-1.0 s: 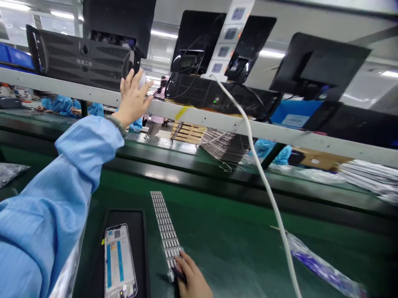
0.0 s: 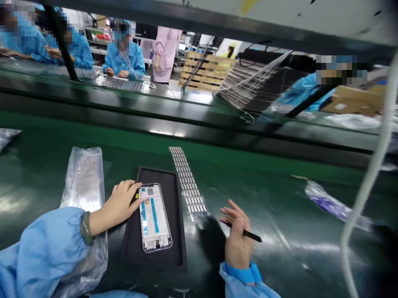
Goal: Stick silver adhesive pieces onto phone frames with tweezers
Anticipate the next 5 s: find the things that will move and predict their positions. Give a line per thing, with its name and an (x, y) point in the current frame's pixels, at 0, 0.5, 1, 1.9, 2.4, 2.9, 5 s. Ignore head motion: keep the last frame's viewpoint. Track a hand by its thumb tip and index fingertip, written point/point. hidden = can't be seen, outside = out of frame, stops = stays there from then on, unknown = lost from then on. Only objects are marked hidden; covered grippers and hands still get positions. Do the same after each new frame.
long clear plastic bag: (84, 199) (84, 199) (84, 199) (84, 199) (84, 217) (32, 183) (81, 85)
black tweezers: (243, 232) (207, 198) (170, 190) (196, 193) hidden hidden hidden
left hand: (143, 198)/(142, 185) (150, 208)/(149, 190) (151, 210)/(150, 191) (134, 198)/(128, 176) (95, 207)/(100, 185) (46, 199)/(58, 169) (28, 80)/(51, 84)
right hand: (239, 220)/(225, 211) (189, 194)/(194, 187) (158, 190)/(158, 186) (181, 187)/(180, 185) unknown

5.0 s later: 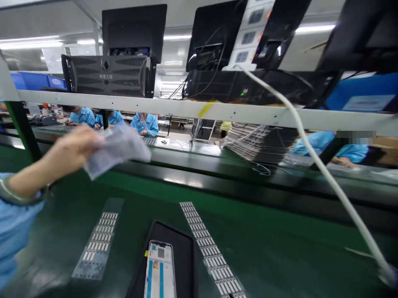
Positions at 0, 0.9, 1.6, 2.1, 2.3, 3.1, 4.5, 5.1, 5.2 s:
long clear plastic bag: (117, 149) (191, 97) hidden hidden hidden hidden hidden hidden hidden
black tweezers: hidden outside outside outside outside outside (222, 273) (213, 266) (212, 264)
small silver adhesive piece: hidden hidden hidden hidden hidden hidden (189, 266) (176, 260) (175, 262)
left hand: (98, 149)/(105, 149) (216, 143)/(220, 125) outside outside outside outside (191, 272)/(187, 277) (180, 260)/(173, 265) (178, 264)/(171, 268)

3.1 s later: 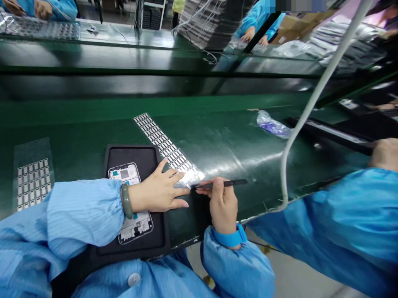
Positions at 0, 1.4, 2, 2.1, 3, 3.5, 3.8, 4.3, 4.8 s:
black tweezers: (220, 184) (185, 164) (178, 164) (177, 163) (142, 147) (140, 150) (139, 153) stops
small silver adhesive piece: hidden (154, 170) (140, 172) (140, 173) (124, 161) (123, 166) (123, 169) stops
left hand: (188, 206)/(190, 191) (156, 176)/(154, 180) (143, 173)/(138, 179) (143, 176)/(137, 182) (125, 189)/(124, 180) (119, 187)/(120, 180) (120, 187)/(120, 180) (120, 187)/(120, 179) (120, 187)/(123, 176)
right hand: (216, 179)/(210, 181) (168, 160)/(176, 160) (155, 163)/(163, 161) (155, 164)/(162, 160) (129, 149)/(134, 151) (126, 152)/(133, 154) (124, 155)/(131, 158) stops

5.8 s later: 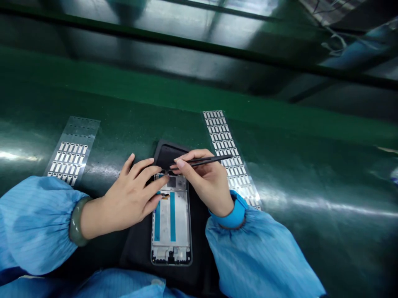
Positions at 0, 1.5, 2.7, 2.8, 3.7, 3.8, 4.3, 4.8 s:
black tweezers: (200, 161) (197, 163) (196, 169) (196, 169) (201, 166) (204, 166) (197, 169) (196, 166)
right hand: (177, 160)/(183, 158) (174, 164)/(178, 166) (174, 167)/(176, 165) (174, 166)/(176, 165) (177, 164)/(180, 163) (180, 164)/(183, 164) (176, 165)/(178, 165) (175, 164)/(178, 164)

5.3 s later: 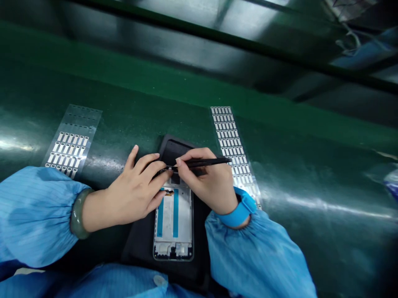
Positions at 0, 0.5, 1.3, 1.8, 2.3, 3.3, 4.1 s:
black tweezers: (200, 163) (207, 161) (207, 165) (208, 166) (207, 165) stops

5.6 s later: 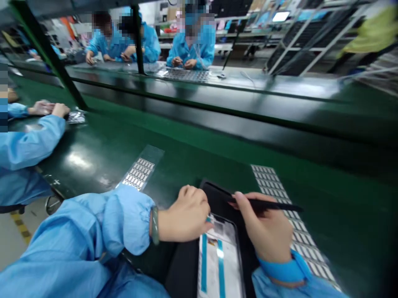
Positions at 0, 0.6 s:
black tweezers: (266, 204) (283, 222)
phone frame with blue strips: (220, 265) (207, 290)
right hand: (235, 193)/(241, 196) (246, 207)/(248, 205)

